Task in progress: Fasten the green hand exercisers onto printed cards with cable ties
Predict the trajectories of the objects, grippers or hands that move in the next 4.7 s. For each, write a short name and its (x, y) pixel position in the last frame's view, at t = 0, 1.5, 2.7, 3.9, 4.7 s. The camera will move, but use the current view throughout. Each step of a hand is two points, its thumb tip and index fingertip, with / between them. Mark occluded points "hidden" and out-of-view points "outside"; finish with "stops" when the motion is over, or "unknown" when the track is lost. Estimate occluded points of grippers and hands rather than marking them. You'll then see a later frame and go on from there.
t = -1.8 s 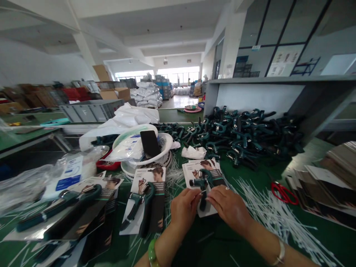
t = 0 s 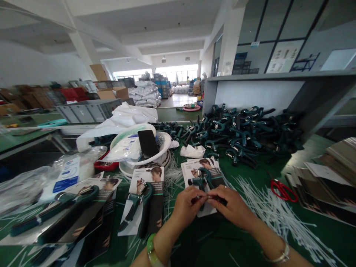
green hand exerciser: (202, 183) (204, 181) (206, 183) (210, 184) (207, 183)
printed card: (201, 181) (203, 184) (210, 187) (208, 186) (204, 185)
red scissors: (282, 189) (282, 189) (275, 185) (234, 194) (237, 204)
white cable tie: (206, 197) (203, 192) (198, 191) stops
left hand: (205, 198)/(206, 198) (193, 191)/(197, 188) (198, 193)/(195, 187) (205, 187)/(205, 190) (183, 177)/(181, 173)
right hand: (208, 199)/(207, 198) (211, 193)/(210, 197) (275, 188)/(278, 188) (222, 189)/(225, 196) (232, 215)/(229, 202)

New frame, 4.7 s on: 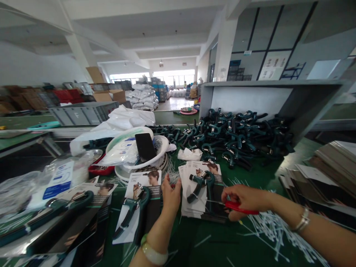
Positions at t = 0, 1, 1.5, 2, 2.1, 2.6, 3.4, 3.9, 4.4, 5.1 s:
green hand exerciser: (205, 185) (205, 185) (166, 197) (126, 210) (134, 205) (128, 212) stops
printed card: (202, 188) (204, 188) (168, 196) (132, 204) (138, 200) (132, 208) stops
red scissors: (234, 206) (225, 200) (276, 189) hidden hidden hidden (282, 193) stops
printed card: hidden hidden (203, 188) (203, 188) (203, 188) (199, 184) (206, 179) (209, 181) (210, 184) (210, 187)
white cable tie: hidden hidden hidden hidden hidden (259, 176) (219, 181) (213, 184) (211, 181) hidden
left hand: (181, 181)/(179, 177) (193, 195)/(191, 194) unknown
right hand: (229, 218)/(226, 204) (224, 213)/(225, 202) (279, 190)/(275, 191) (263, 191)/(261, 196) (263, 185)/(262, 189) (260, 169)/(261, 174) (222, 182)/(221, 185) (222, 186)/(220, 190) (220, 186)/(217, 188) (222, 190)/(220, 190)

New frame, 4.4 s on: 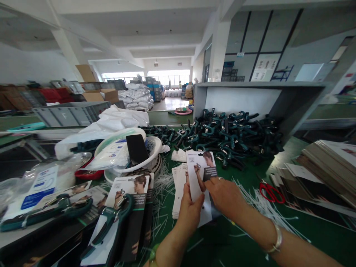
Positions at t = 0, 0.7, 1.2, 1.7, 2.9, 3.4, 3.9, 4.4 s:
printed card: (204, 185) (203, 189) (217, 203) (196, 193) (205, 193) (212, 194) (191, 185) (197, 189)
left hand: (204, 194)/(194, 178) (201, 194)/(192, 179) (203, 203)/(203, 185) (192, 196)/(195, 188) (196, 196)/(195, 182) (205, 199)/(199, 183) (190, 188)/(182, 176) (195, 195)/(186, 176)
right hand: (212, 188)/(209, 190) (214, 192)/(213, 191) (218, 177)/(211, 172) (206, 190)/(198, 192) unknown

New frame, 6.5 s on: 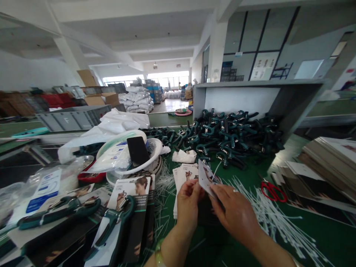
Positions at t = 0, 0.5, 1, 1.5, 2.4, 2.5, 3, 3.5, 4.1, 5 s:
printed card: (207, 180) (215, 169) (212, 172) (213, 178) (210, 188) (211, 184) (210, 180) (193, 184) (193, 189) (201, 190)
green hand exerciser: hidden hidden hidden hidden hidden hidden hidden hidden (227, 152) (201, 155)
white cable tie: (195, 183) (209, 177) (209, 178) (206, 183) (195, 183) (202, 183) (204, 183) (186, 192) (172, 193) (172, 193)
left hand: (200, 182)/(197, 182) (211, 169)/(214, 175) (211, 169)/(212, 176) (206, 170)/(205, 174) (195, 182)/(196, 180) (200, 182)/(201, 184) (203, 180)/(203, 185) (191, 196)/(189, 192) (183, 195)/(179, 183) (193, 194)/(189, 178)
right hand: (213, 196)/(211, 186) (226, 182)/(223, 175) (224, 187)/(219, 179) (221, 191)/(216, 182) (217, 193)/(212, 184) (218, 190)/(214, 182) (220, 190)/(215, 183) (206, 200)/(195, 196) (232, 160)/(231, 158) (205, 155)/(207, 157)

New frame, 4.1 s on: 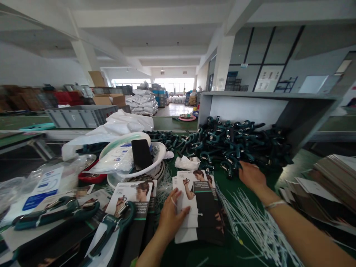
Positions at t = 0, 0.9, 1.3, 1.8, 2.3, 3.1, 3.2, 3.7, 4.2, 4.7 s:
printed card: (197, 200) (206, 202) (203, 199) (206, 202) stops
green hand exerciser: (234, 162) (207, 165) (198, 200) (206, 200) (208, 198) (206, 203) stops
left hand: (186, 206)/(182, 192) (197, 206)/(193, 187) (189, 196)/(187, 184) (200, 187)/(198, 179) (205, 182)/(204, 176) (206, 187)/(208, 189) (206, 189)/(208, 190) stops
right hand: (238, 172)/(237, 169) (212, 164)/(213, 167) (200, 201)/(200, 194) (213, 207)/(208, 196) (225, 211)/(212, 196) (211, 195)/(207, 197) stops

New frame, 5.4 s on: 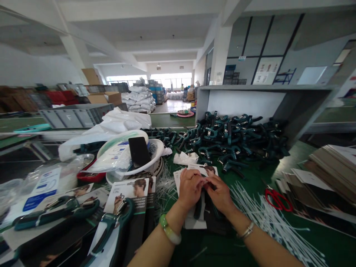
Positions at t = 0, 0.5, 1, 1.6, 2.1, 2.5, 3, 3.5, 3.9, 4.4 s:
green hand exerciser: (204, 194) (203, 188) (201, 184) (200, 190) (199, 186) stops
white cable tie: hidden hidden hidden hidden (193, 197) (191, 195) (194, 191) (194, 189) stops
left hand: (202, 180)/(205, 181) (199, 192)/(200, 182) (198, 185)/(201, 181) (184, 198)/(182, 195) (187, 199)/(186, 190) (189, 193)/(189, 195) (190, 188)/(193, 189) stops
right hand: (204, 183)/(201, 180) (200, 182)/(198, 182) (204, 191)/(202, 193) (208, 208)/(208, 211) (198, 196)/(197, 195) (194, 198)/(191, 196) (197, 187)/(196, 188) (198, 189)/(198, 185) stops

